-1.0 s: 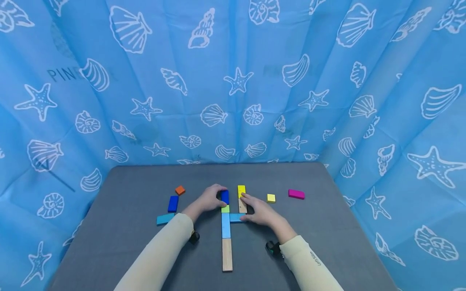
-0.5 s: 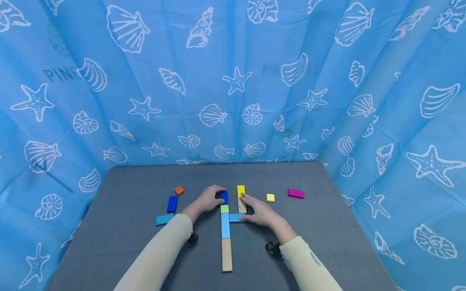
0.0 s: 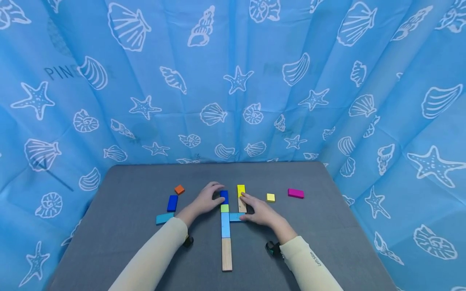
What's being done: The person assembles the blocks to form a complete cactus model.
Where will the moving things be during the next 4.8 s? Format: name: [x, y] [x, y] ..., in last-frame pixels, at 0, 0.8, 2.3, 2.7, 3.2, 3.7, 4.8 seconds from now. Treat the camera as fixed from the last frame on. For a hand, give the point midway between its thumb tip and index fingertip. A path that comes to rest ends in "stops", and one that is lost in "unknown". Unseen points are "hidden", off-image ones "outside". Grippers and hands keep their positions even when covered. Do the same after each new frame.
magenta rectangular block: [296, 193] [296, 193] [294, 193] [291, 194] [286, 198] [287, 199] [266, 186]
left hand: [229, 193] [234, 225] [234, 226] unknown

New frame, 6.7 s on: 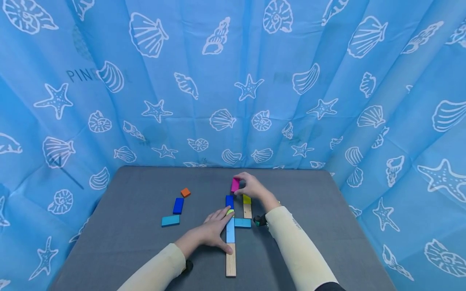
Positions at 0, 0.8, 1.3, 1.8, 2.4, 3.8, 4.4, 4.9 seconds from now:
small yellow square block: [277, 205] [277, 205] [277, 205] hidden hidden [276, 204] [268, 194] [260, 188]
right hand: [239, 184] [233, 187] [234, 185] [240, 184] [258, 190] [279, 205] [271, 195] [263, 189]

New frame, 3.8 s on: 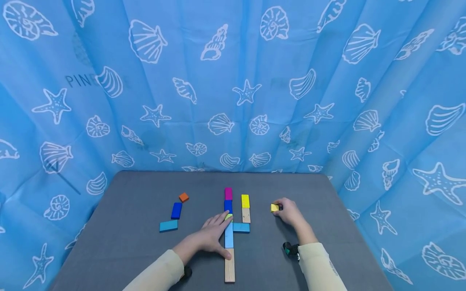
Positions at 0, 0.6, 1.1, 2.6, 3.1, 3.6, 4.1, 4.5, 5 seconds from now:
small yellow square block: [275, 208] [266, 198] [258, 192] [231, 182] stops
right hand: [278, 209] [269, 199] [262, 193] [234, 182] [232, 183] [232, 183] [235, 177] [240, 187] [248, 211]

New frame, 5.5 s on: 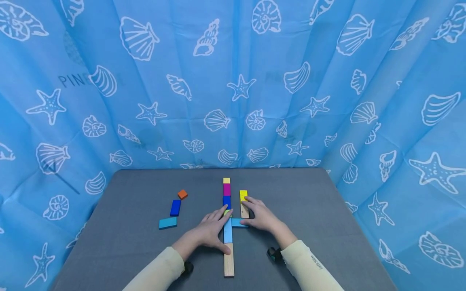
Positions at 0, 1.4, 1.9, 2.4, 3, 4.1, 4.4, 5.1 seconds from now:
teal rectangular block: [168, 222] [168, 222] [168, 223] [168, 223] [179, 215] [210, 209] [213, 209] [216, 210]
left hand: [238, 230] [189, 216] [171, 221] [172, 224] [183, 216] [214, 209] [217, 210] [220, 210]

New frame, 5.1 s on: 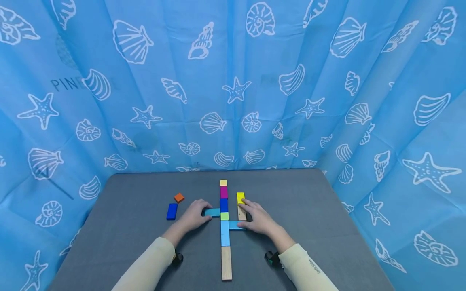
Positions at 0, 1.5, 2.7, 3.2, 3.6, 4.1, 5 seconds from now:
dark blue rectangular block: [172, 212] [172, 212] [171, 213] [175, 207] [181, 202] [195, 201] [206, 201]
left hand: [217, 213] [167, 205] [177, 212] [180, 206] [186, 201] [200, 200] [212, 200]

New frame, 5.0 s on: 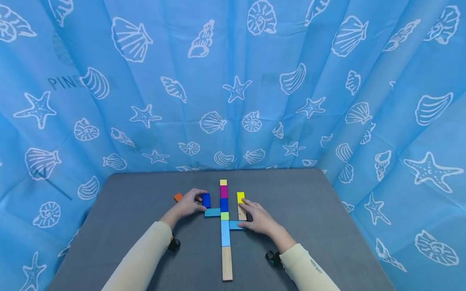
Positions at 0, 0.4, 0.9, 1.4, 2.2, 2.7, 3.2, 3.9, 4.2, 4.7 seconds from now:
small orange square block: [178, 197] [178, 197] [178, 197] [178, 197] [178, 197] [179, 197] [181, 194] [193, 187] [202, 186] [205, 190]
left hand: [212, 200] [211, 199] [211, 199] [193, 194] [182, 197] [184, 198] [186, 194] [198, 187] [207, 186] [210, 190]

